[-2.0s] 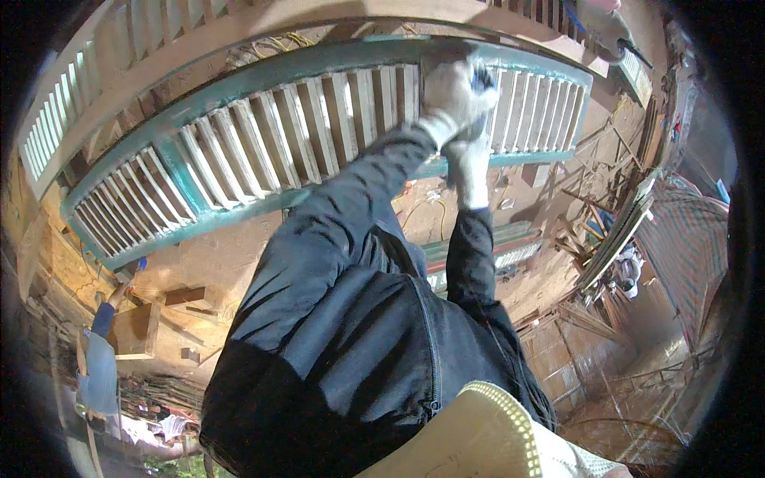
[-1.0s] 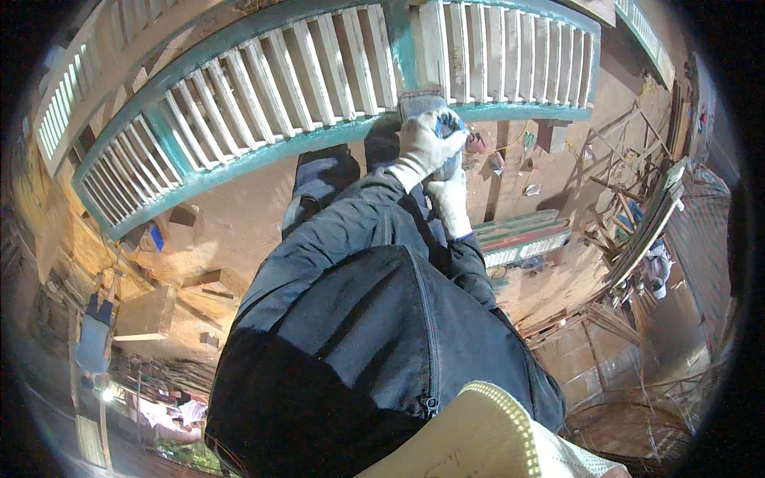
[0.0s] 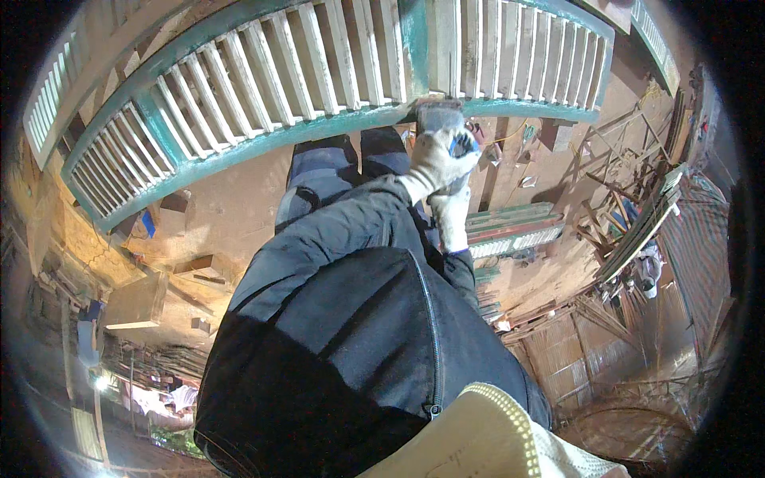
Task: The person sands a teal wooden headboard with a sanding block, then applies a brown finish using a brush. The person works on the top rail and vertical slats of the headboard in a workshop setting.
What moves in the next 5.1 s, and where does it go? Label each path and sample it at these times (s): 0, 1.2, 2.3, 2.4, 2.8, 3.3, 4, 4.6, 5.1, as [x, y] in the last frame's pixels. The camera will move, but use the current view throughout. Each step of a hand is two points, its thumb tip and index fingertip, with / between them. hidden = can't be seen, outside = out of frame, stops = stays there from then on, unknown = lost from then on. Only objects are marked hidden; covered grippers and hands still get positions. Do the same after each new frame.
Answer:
grey and blue electric sander: [445, 134] [456, 129] [453, 129] [453, 129] [450, 134] [451, 120] [444, 91] [457, 15] [483, 91]
left hand: [475, 153]/[469, 146] [479, 141]/[472, 132] [476, 124]/[466, 121] [476, 122]/[467, 119] [477, 133]/[465, 130] [480, 114]/[472, 115] [484, 95]/[473, 88] [498, 6]/outside [471, 65]/[458, 45]
right hand: [430, 193]/[448, 175] [438, 171]/[462, 155] [455, 160]/[467, 132] [457, 160]/[470, 133] [461, 170]/[468, 147] [457, 158]/[465, 144] [435, 140]/[448, 127] [446, 58]/[467, 42] [469, 109]/[479, 95]

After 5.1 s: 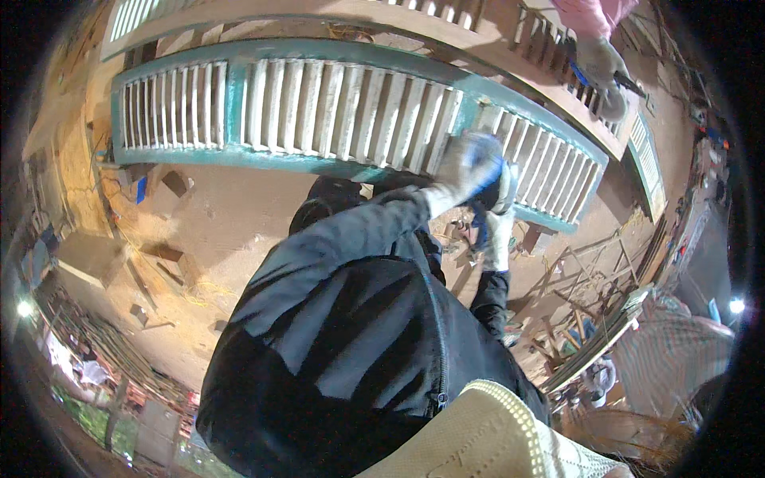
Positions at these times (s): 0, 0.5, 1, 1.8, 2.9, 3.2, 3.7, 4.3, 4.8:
grey and blue electric sander: [497, 185] [496, 233] [535, 207] [471, 82] [448, 154] [349, 84] [482, 95] [458, 81] [448, 64]
teal-framed wooden panel with white slats: [361, 114] [369, 114] [356, 126] [378, 136] stops
left hand: [497, 162]/[492, 146] [374, 155]/[382, 158] [352, 163]/[359, 165] [452, 83]/[431, 71] [422, 170]/[415, 139] [325, 123]/[331, 68] [468, 95]/[487, 77] [430, 67]/[458, 60] [421, 49]/[426, 34]
right hand: [481, 197]/[491, 189] [486, 261]/[504, 246] [524, 251]/[538, 233] [482, 110]/[488, 84] [423, 240]/[440, 175] [444, 156]/[468, 119] [497, 116]/[502, 81] [467, 100]/[489, 72] [462, 90]/[480, 66]

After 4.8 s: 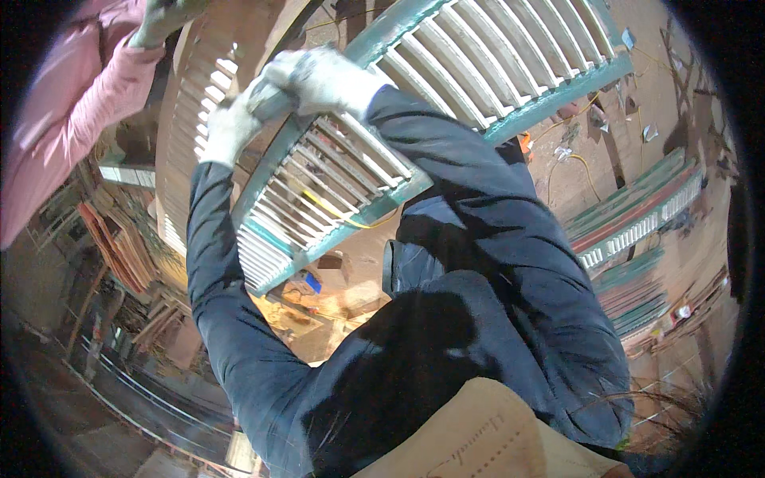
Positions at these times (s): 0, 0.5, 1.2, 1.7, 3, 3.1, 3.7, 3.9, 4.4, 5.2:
grey and blue electric sander: [277, 98] [287, 96] [289, 103] [299, 97] outside outside [317, 93] [320, 88] outside outside
left hand: [264, 111]/[254, 97] [263, 123]/[261, 95] [270, 123]/[254, 106] [298, 110]/[284, 90] outside outside [317, 98]/[299, 87] [319, 99]/[300, 89] outside [370, 7]/[367, 3]
right hand: [297, 103]/[270, 82] [299, 106]/[275, 86] [311, 106]/[282, 82] [307, 100]/[275, 78] outside outside [325, 98]/[301, 81] [323, 98]/[301, 77] outside [401, 7]/outside

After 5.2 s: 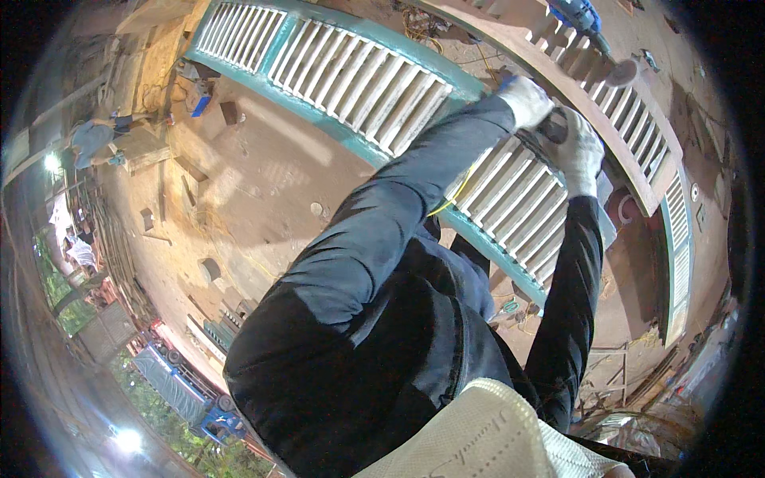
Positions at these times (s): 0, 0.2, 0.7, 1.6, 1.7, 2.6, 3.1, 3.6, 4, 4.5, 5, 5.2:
grey and blue electric sander: [550, 125] [502, 91] [592, 185] [518, 101] [511, 99] [611, 216] [500, 93] [451, 196] [515, 298] [441, 234] [426, 226] [477, 267]
left hand: [540, 110]/[541, 107] [495, 70]/[502, 65] [585, 162]/[588, 157] [503, 102]/[508, 78] [496, 100]/[499, 73] [607, 196]/[606, 191] [491, 76]/[491, 70] [437, 174]/[464, 159] [512, 280]/[521, 271] [434, 216]/[447, 206] [417, 217]/[431, 201] [468, 250]/[486, 236]
right hand: [547, 134]/[564, 107] [503, 96]/[522, 73] [586, 187]/[610, 169] [520, 113]/[535, 95] [520, 110]/[534, 96] [605, 215]/[629, 200] [504, 107]/[528, 78] [455, 216]/[474, 181] [508, 305]/[527, 285] [432, 244]/[452, 221] [423, 241]/[436, 215] [466, 274]/[486, 248]

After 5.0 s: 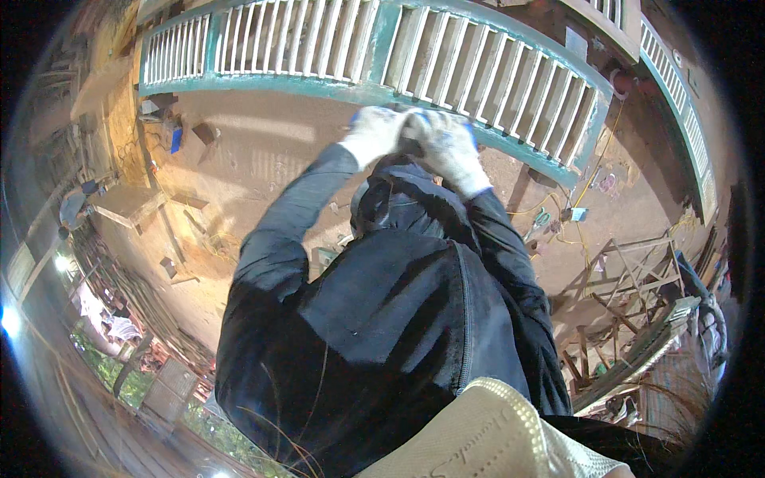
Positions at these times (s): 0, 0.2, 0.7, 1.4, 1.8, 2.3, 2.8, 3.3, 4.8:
grey and blue electric sander: [409, 136] [479, 160] [378, 136] [413, 24] [392, 45] [399, 46] [375, 90] [368, 130] [534, 186]
left hand: [397, 133]/[405, 113] [464, 147]/[477, 127] [368, 150]/[367, 139] [415, 49]/[396, 29] [401, 69]/[374, 47] [410, 68]/[386, 48] [396, 127]/[366, 97] [352, 154]/[359, 128] [514, 177]/[531, 161]
right hand: [410, 151]/[411, 117] [470, 170]/[479, 133] [392, 155]/[379, 118] [432, 35]/[394, 12] [417, 56]/[383, 35] [421, 55]/[383, 34] [384, 112]/[356, 87] [383, 164]/[368, 125] [525, 198]/[546, 173]

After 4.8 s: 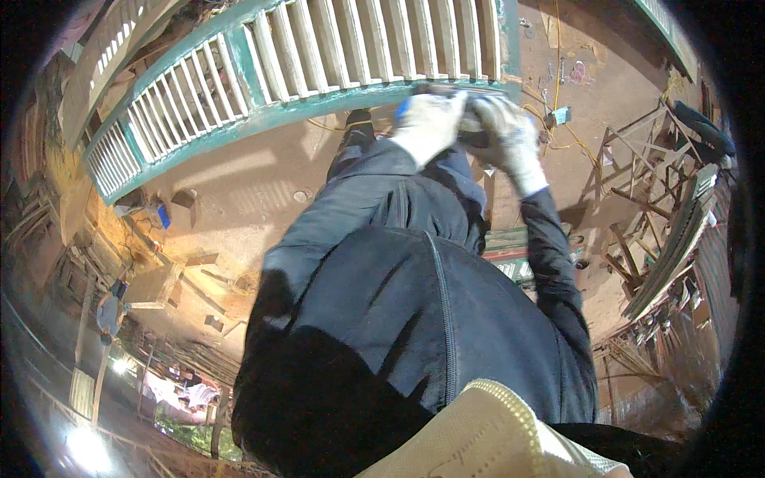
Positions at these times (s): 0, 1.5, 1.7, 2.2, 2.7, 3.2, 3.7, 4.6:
grey and blue electric sander: [471, 119] [536, 50] [538, 55] [532, 36] outside [540, 3] [542, 47] [525, 137]
left hand: [447, 119]/[459, 93] [552, 88]/[501, 51] [559, 95]/[533, 73] [421, 60]/[396, 28] [367, 27]/[339, 3] [374, 28]/[346, 5] [372, 32]/[344, 7] [371, 25]/outside
right hand: [466, 137]/[473, 100] [560, 64]/[556, 29] [547, 95]/[555, 68] [524, 55]/[541, 33] [529, 17]/[533, 10] [534, 22]/[539, 13] [532, 69]/[550, 50] [519, 163]/[535, 158]

